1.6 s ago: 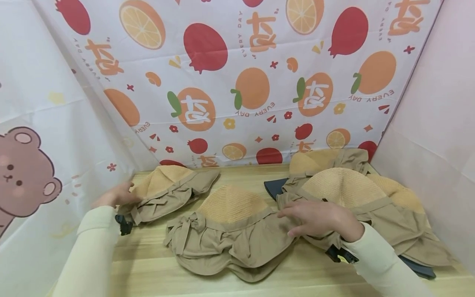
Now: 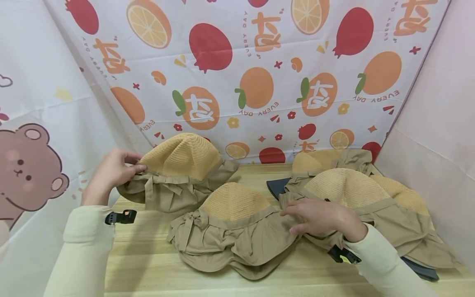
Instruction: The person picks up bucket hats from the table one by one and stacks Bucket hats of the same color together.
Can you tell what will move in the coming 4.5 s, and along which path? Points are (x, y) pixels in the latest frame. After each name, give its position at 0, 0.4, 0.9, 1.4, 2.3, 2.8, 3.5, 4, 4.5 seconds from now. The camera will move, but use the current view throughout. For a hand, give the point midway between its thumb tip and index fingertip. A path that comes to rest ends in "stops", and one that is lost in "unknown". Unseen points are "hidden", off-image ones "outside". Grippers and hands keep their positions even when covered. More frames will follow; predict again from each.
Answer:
straw bucket hat with khaki brim: (178, 172) (179, 161) (191, 162) (219, 177) (230, 194) (230, 195) (233, 213) (235, 221) (234, 222)
left hand: (132, 166) (127, 154) (136, 155) (158, 164) (170, 177) (171, 176) (178, 196) (181, 207) (181, 208)
right hand: (272, 225) (274, 223) (274, 213) (270, 180) (274, 201) (276, 198) (279, 207) (277, 214) (273, 214)

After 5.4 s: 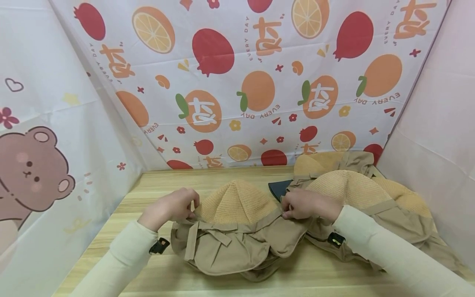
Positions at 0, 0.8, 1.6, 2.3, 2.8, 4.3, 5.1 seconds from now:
straw bucket hat with khaki brim: (237, 226) (236, 223) (228, 215) (228, 215) (232, 214) stops
left hand: (182, 216) (180, 212) (166, 206) (175, 203) (215, 219) (213, 225) (211, 233)
right hand: (273, 218) (273, 219) (262, 213) (254, 205) (232, 213) (283, 193) (354, 189)

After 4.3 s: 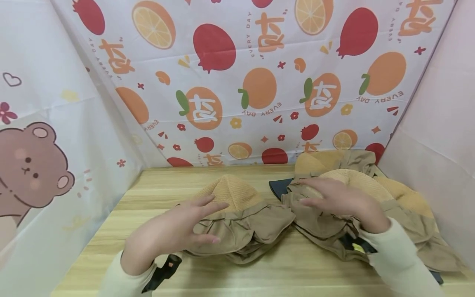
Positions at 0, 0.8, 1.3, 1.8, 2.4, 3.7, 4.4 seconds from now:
straw bucket hat with khaki brim and bow: (356, 190) (356, 190) (356, 190) (355, 201) (354, 214) (357, 201) (371, 191)
left hand: (213, 224) (211, 232) stops
right hand: (284, 192) (356, 188) (373, 193) unknown

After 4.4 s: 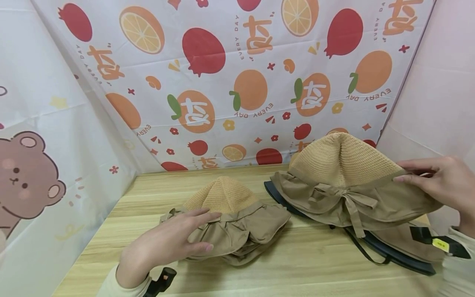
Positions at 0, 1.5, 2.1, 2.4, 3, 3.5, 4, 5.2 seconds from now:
straw bucket hat with khaki brim and bow: (345, 183) (275, 211) (265, 211) (259, 209) (251, 212) (244, 209) (230, 195) (222, 208)
left hand: (205, 233) (211, 227) (196, 233) (194, 223) (181, 220) (170, 214) (159, 197) (159, 208)
right hand: (386, 173) (322, 196) (305, 194) (301, 191) (292, 196) (285, 191) (264, 175) (250, 196)

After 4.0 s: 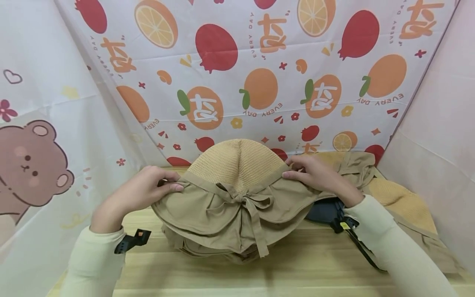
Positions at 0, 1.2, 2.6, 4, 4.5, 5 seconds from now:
straw bucket hat with khaki brim and bow: (237, 194) (227, 206) (228, 207) (233, 211) stops
left hand: (168, 192) (166, 203) (189, 189) (208, 207) stops
right hand: (272, 176) (256, 195) (240, 185) (229, 197) (229, 198) unknown

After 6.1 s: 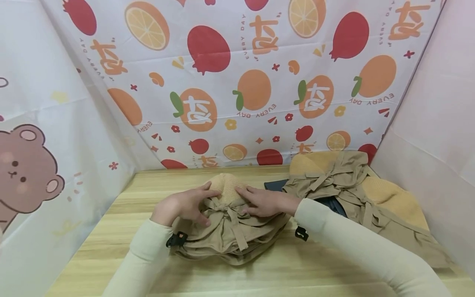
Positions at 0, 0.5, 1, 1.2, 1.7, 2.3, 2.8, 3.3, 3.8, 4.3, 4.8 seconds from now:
straw bucket hat with khaki brim: (327, 172) (327, 172) (327, 172) (327, 172) (320, 173) (320, 170) (325, 168) (331, 164) (338, 158) (339, 147) (334, 140)
left hand: (203, 211) (201, 204) (204, 213) (204, 218) (212, 222) (217, 221) (220, 220) (219, 221) (223, 219) (237, 196) (245, 169)
right hand: (226, 200) (261, 178) (318, 151) (326, 148) (332, 153) (332, 149) (336, 150) unknown

